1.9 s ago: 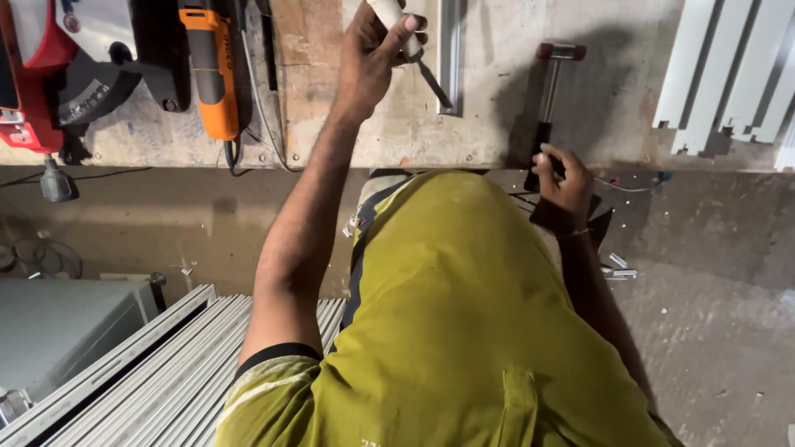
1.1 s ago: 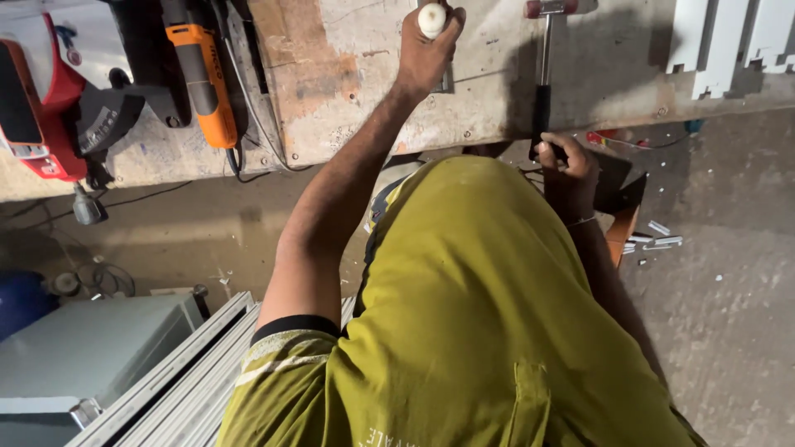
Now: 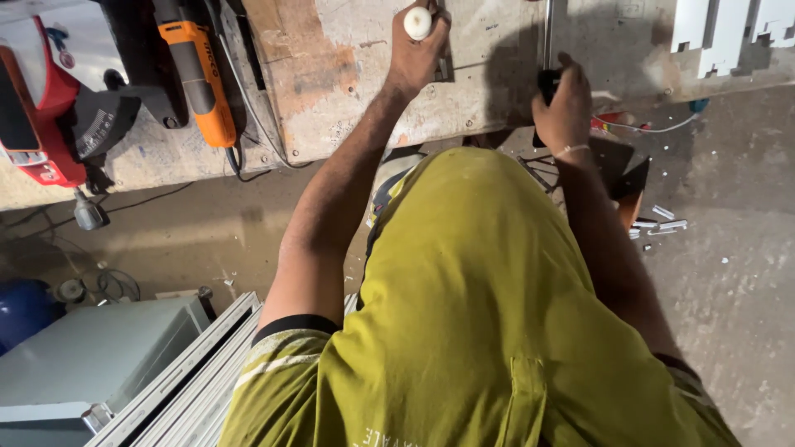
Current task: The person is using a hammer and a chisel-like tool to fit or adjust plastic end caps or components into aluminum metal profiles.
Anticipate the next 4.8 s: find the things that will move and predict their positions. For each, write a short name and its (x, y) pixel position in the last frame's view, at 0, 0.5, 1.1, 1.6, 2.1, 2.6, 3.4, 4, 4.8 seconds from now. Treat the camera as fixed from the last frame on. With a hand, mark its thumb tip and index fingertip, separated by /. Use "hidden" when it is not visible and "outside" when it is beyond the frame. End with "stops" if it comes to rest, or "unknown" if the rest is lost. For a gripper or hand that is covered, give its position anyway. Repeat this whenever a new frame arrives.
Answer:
chisel with white handle: (419, 24) (435, 29) (430, 25) (408, 22) (410, 28) (423, 40) (430, 35) (414, 34) (446, 29)
red-tipped mallet: (548, 65) (542, 60) (504, 60) (561, 111) (556, 113) (537, 118) (475, 53) (463, 53) (469, 60)
left hand: (448, 17)/(446, 25) (463, 23)/(452, 30) (458, 24)/(454, 27) (432, 23)/(433, 29) (435, 26)/(435, 30) (451, 31)/(442, 40) (457, 31)/(449, 37) (451, 28)/(451, 30) (472, 31)/(465, 32)
right hand: (539, 89)/(560, 57) (531, 99)/(543, 63) (517, 110)/(527, 59) (542, 147)/(562, 116) (538, 150)/(560, 119) (515, 132)/(522, 106) (487, 87)/(489, 54) (474, 85)/(472, 51) (471, 87)/(470, 52)

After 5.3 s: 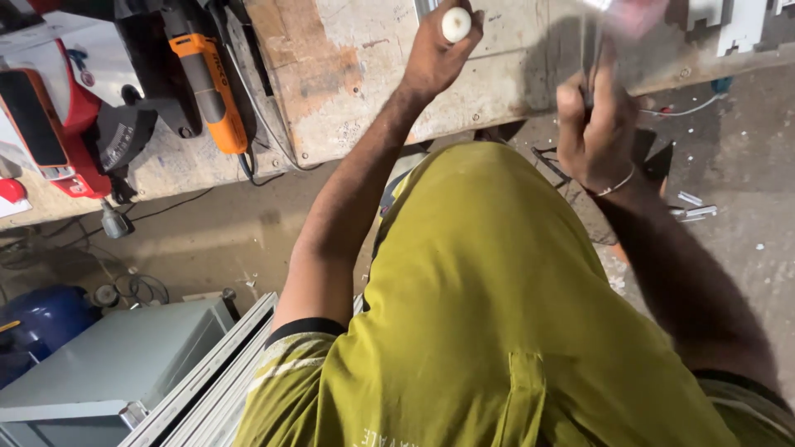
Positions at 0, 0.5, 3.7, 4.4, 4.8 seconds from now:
chisel with white handle: (456, 25) (454, 22) (446, 60) (447, 77) outside
red-tipped mallet: (593, 62) (520, 50) (564, 36) (551, 44) (551, 44)
long aluminum profile: (425, 9) (425, 9) (519, 39) (523, 31) (519, 40)
left hand: (481, 20)/(473, 21) (480, 26)/outside outside (509, 2)/outside (505, 7)/outside
right hand: (555, 83)/(576, 32) (530, 91)/(542, 43) (535, 75)/(550, 53) (550, 69)/(547, 71) (586, 43)/(582, 56)

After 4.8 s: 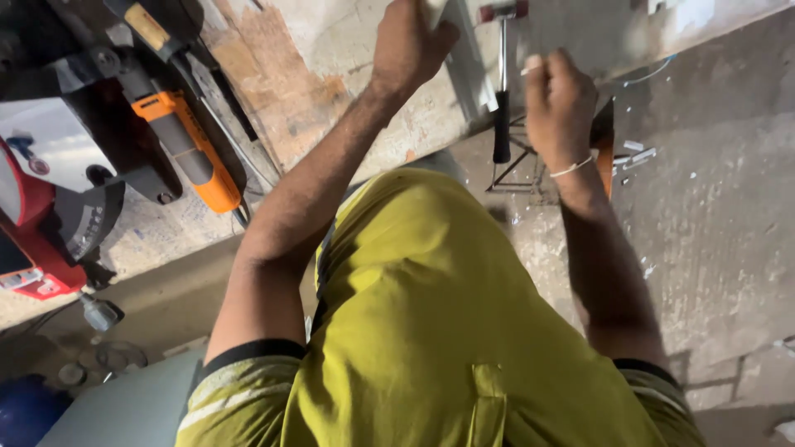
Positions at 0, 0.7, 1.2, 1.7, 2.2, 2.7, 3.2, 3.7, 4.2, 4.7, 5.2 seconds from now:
chisel with white handle: (432, 12) (471, 15) (392, 15) (334, 68) (292, 101) (282, 101) (292, 91) (290, 101) (292, 94) (327, 119) (287, 68)
red-tipped mallet: (503, 82) (503, 82) (503, 82) (503, 82) (503, 82) (503, 82) (444, 51) (301, 164) (309, 157) (420, 105) (431, 101)
long aluminum profile: (467, 60) (525, 53) (421, 67) (207, 236) stops
left hand: (448, 26)/outside (486, 26)/(470, 6) (389, 38)/(378, 12) (328, 55)/(331, 40) (303, 99)/(284, 84) (305, 95)/(284, 82) (322, 92)/(302, 79) (316, 98)/(294, 80) (319, 91)/(292, 73) (340, 113)/(328, 92) (316, 82)/(295, 51)
right hand: (534, 61)/(532, 71) (520, 107)/(507, 106) (461, 112)/(448, 127) (464, 83)/(468, 84) (447, 83)/(455, 81) (448, 83)/(461, 78) (443, 48)/(440, 26) (392, 132)/(346, 105) (393, 126)/(347, 102) (444, 120)/(437, 68) (454, 119)/(452, 69)

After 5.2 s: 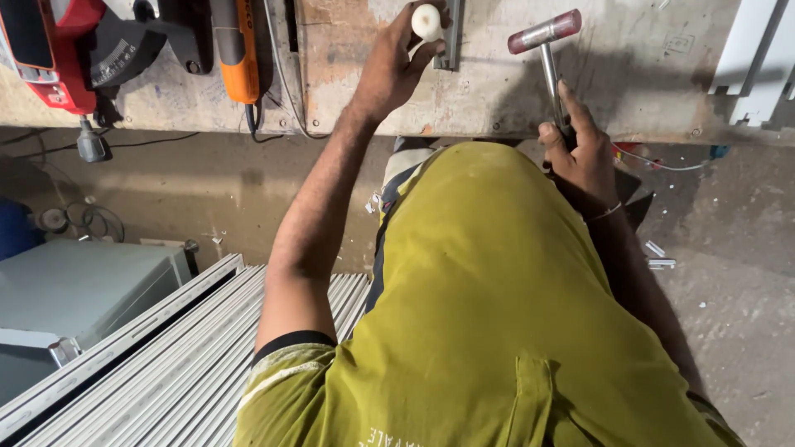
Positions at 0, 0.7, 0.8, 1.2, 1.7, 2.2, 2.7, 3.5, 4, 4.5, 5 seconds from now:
chisel with white handle: (427, 24) (431, 23) (432, 23) (436, 23) (438, 25) (444, 33) (443, 29) (439, 38) outside outside outside
red-tipped mallet: (553, 89) (548, 90) (546, 90) (545, 93) (519, 60) (523, 65) (541, 72) (507, 76) (547, 87) (553, 37) (553, 37)
long aluminum profile: (451, 32) (451, 32) (451, 32) (451, 32) (451, 32) (451, 32) (451, 32) (451, 32) (451, 32) (451, 32) outside
left hand: (444, 47)/(442, 12) (444, 48)/(448, 19) (445, 48)/(450, 19) (451, 50)/(452, 17) (449, 57)/(452, 13) (455, 52)/(461, 18) (453, 53)/(457, 26) (453, 58)/(456, 13) outside (393, 15)/outside (398, 37)/outside
right hand: (545, 129)/(563, 83) (541, 128)/(559, 84) (541, 129)/(558, 84) (537, 132)/(556, 88) (527, 97)/(535, 52) (525, 107)/(539, 59) (535, 113)/(554, 67) (516, 117)/(522, 72) (526, 104)/(544, 65) (476, 43)/(491, 21) (515, 30)/(510, 27)

